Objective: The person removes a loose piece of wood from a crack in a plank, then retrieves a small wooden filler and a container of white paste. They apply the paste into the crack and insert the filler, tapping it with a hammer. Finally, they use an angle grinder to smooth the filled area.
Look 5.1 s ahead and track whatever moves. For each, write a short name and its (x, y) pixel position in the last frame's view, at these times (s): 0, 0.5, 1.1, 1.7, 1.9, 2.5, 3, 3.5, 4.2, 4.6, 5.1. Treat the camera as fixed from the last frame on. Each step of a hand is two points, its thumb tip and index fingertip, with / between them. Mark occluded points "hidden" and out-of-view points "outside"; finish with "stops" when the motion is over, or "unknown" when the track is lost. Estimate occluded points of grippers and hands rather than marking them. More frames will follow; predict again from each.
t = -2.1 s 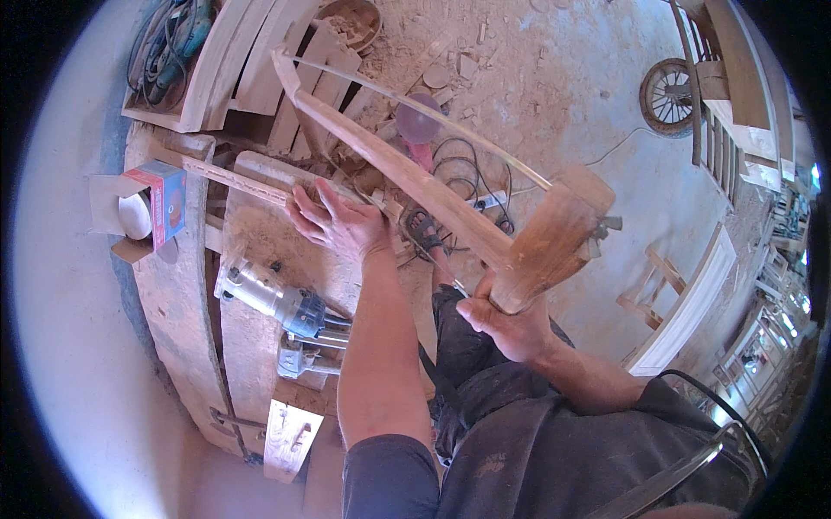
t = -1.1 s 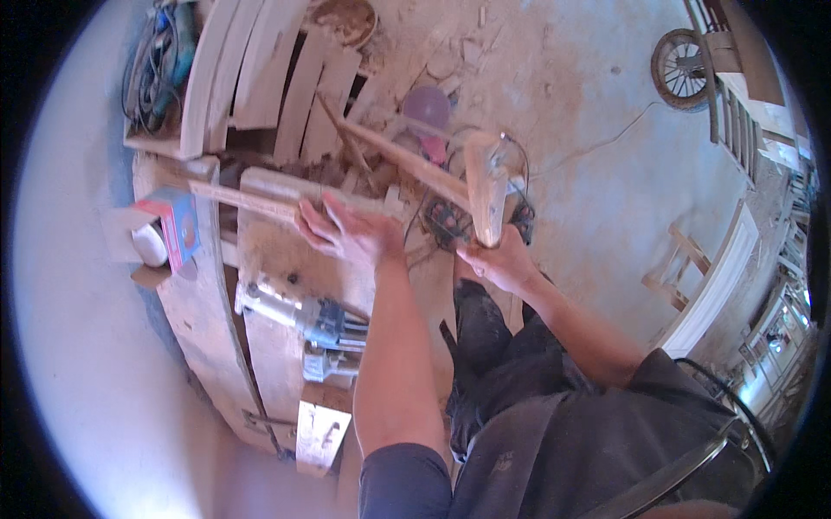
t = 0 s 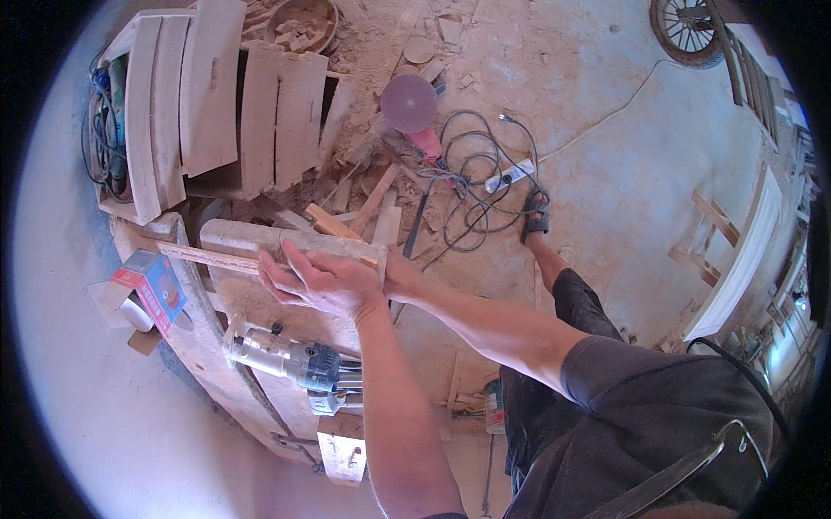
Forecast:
wooden bow saw: (370, 208) (343, 201) (332, 170) (330, 197) (330, 197) hidden hidden hidden hidden hidden hidden
small flat paste spatula: hidden hidden hidden hidden (410, 208) hidden hidden (541, 439) (621, 418) (658, 411) (592, 405)
left hand: (307, 257)/(286, 240) (308, 258)/(288, 242) (313, 257)/(295, 238) (315, 250)/(292, 234) (315, 244)/(289, 232) (444, 365)/(410, 364) (479, 458)/(463, 459) (527, 440)/(527, 431) (618, 418)/(625, 407) (669, 404)/(673, 398) (744, 416)/(742, 413)
right hand: (372, 280)/(369, 259) (398, 258)/(374, 247) (347, 256)/(338, 237) (413, 212)/(407, 202) (395, 219)/(383, 208) (438, 273)/(442, 268) (466, 456)/(468, 454) (546, 452)/(549, 442) (620, 427)/(621, 420) (652, 418)/(653, 413) (595, 406)/(583, 410)

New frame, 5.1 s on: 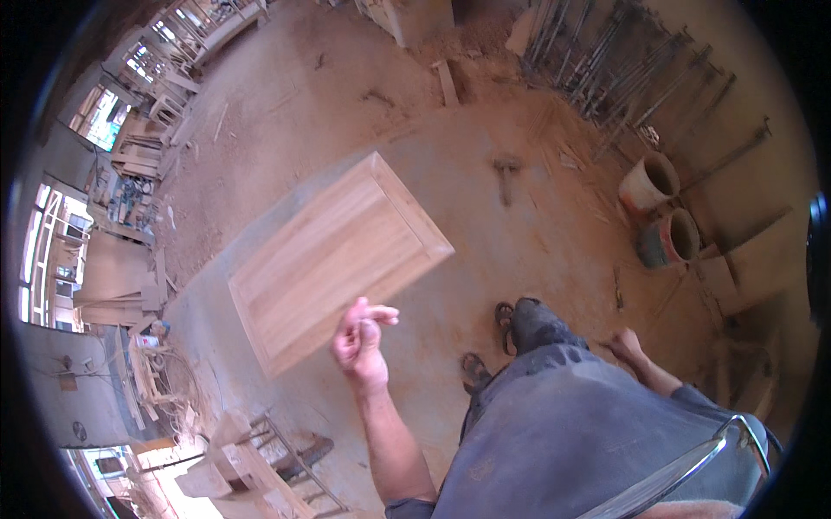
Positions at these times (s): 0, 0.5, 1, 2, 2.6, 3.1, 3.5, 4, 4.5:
small flat paste spatula: (601, 344) (573, 199) (522, 80) (483, 44) hidden hidden hidden (200, 178) (158, 223)
left hand: (365, 326)/(367, 297) outside outside outside (323, 145)/(327, 148) (275, 170)/(278, 174) (275, 182)/(280, 186) (213, 263)/(217, 266) (132, 276)/(134, 278)
right hand: (600, 345)/(612, 347) (597, 255)/(606, 256) (531, 81)/(533, 82) (487, 46)/(487, 46) (387, 79)/(397, 78) (310, 100)/(315, 98) (279, 101)/(282, 99) (200, 177)/(202, 177) (158, 222)/(160, 223)

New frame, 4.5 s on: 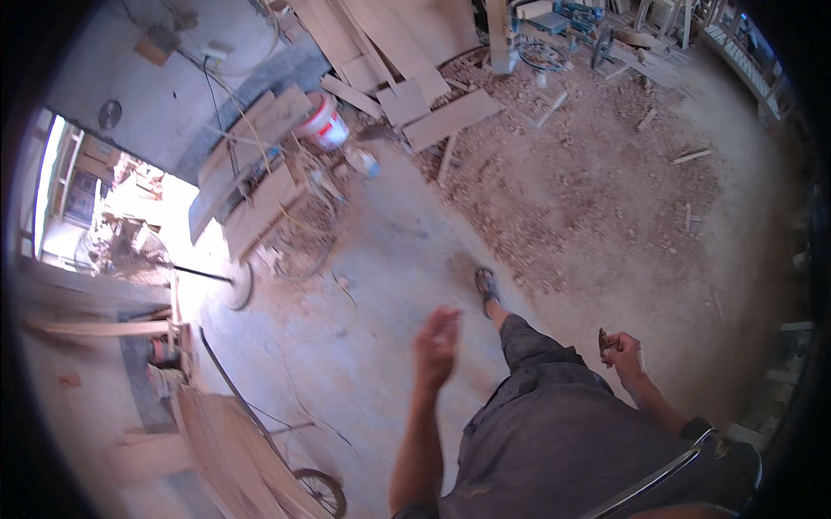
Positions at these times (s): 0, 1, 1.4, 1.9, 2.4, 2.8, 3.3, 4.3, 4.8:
red bucket lid: (314, 113) (314, 113) (314, 113) (314, 116) (308, 112) (301, 86) (283, 102) (280, 114) (280, 114)
small flat paste spatula: (602, 343) hidden hidden hidden hidden hidden hidden (293, 85) (322, 116)
left hand: (454, 327)/(451, 315) (288, 97)/(295, 102) (276, 116)/(284, 118) (282, 123)/(290, 117) (289, 122)/(296, 115) (277, 122)/(286, 121) (267, 120)/(274, 120) (279, 91)/(281, 95) (271, 123)/(260, 128)
right hand: (604, 353)/(601, 346) (362, 96)/(363, 97) (329, 83)/(330, 85) (338, 111)/(343, 112) (330, 104)/(335, 104) (319, 76)/(322, 77) (311, 87)/(311, 88) (297, 84)/(298, 86) (325, 113)/(328, 113)

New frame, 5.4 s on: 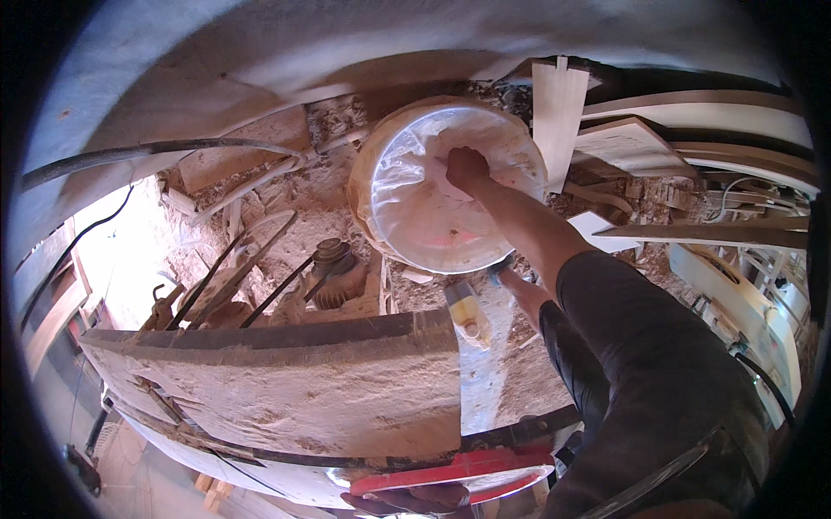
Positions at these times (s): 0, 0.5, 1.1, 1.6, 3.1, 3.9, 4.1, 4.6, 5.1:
red bucket lid: (454, 475) (454, 475) (454, 475) (454, 475) (574, 236) (442, 187) (456, 188) (456, 188) hidden
small flat paste spatula: (441, 162) (445, 177) (446, 185) (440, 187) hidden hidden (525, 145) (463, 174) (601, 494)
left hand: (414, 486)/(366, 485) (421, 482)/(370, 485) (410, 485)/(365, 486) (407, 479)/(363, 479) (503, 410)/(461, 401) (474, 448)/(433, 446) (474, 447)/(436, 442) (483, 433)/(452, 425) outside
right hand: (454, 168)/(455, 167) (445, 173)/(453, 182) (435, 186)/(440, 196) (448, 199)/(454, 191) (665, 199)/(657, 192) (533, 141)/(538, 141) (529, 154)/(532, 149) (477, 180)/(474, 173) (602, 485)/(588, 475)

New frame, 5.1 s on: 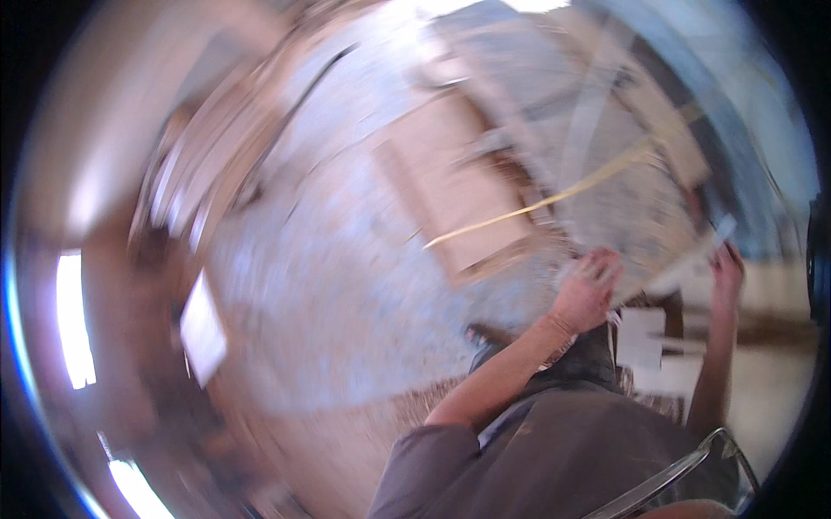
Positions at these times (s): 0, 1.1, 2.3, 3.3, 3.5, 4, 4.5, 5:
small flat paste spatula: (722, 234) (210, 319) (162, 396) (152, 334) (146, 334) (150, 325) (160, 310) (139, 255)
left hand: (596, 290)/(610, 264) (351, 454)/(355, 452) (281, 444)/(288, 445) (164, 410)/(163, 403) (161, 406)/(161, 399) (155, 382)/(156, 376) (135, 345)/(134, 334) (129, 308)/(128, 300)
right hand: (716, 247)/(712, 239) (213, 321)/(215, 321) (163, 396)/(165, 397) (154, 337)/(155, 336) (149, 338)/(149, 338) (151, 326)/(151, 326) (161, 312)/(161, 311) (140, 257)/(140, 256)

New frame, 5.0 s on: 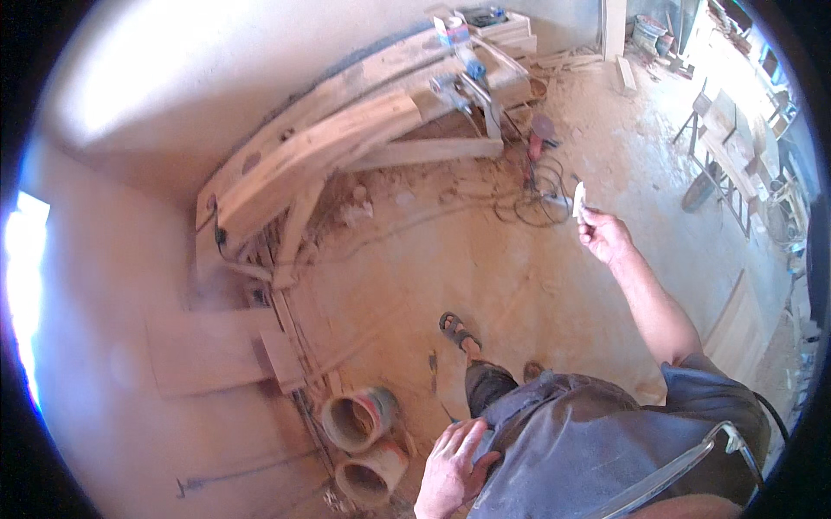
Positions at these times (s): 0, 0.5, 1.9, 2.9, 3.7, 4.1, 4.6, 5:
small flat paste spatula: (579, 204) (459, 112) (396, 111) (389, 113) (398, 108) stops
left hand: (490, 461)/(483, 424) (340, 199)/(334, 186) (331, 135)/(320, 137) (332, 136)/(322, 136) (332, 135)/(321, 136) (332, 136)/(321, 136) (333, 135)/(322, 135) (338, 132)/(326, 134)
right hand: (587, 211)/(583, 209) (465, 118)/(465, 120) (408, 112)/(401, 106) (402, 114)/(396, 109) (409, 106)/(408, 102) (409, 107)/(405, 103) stops

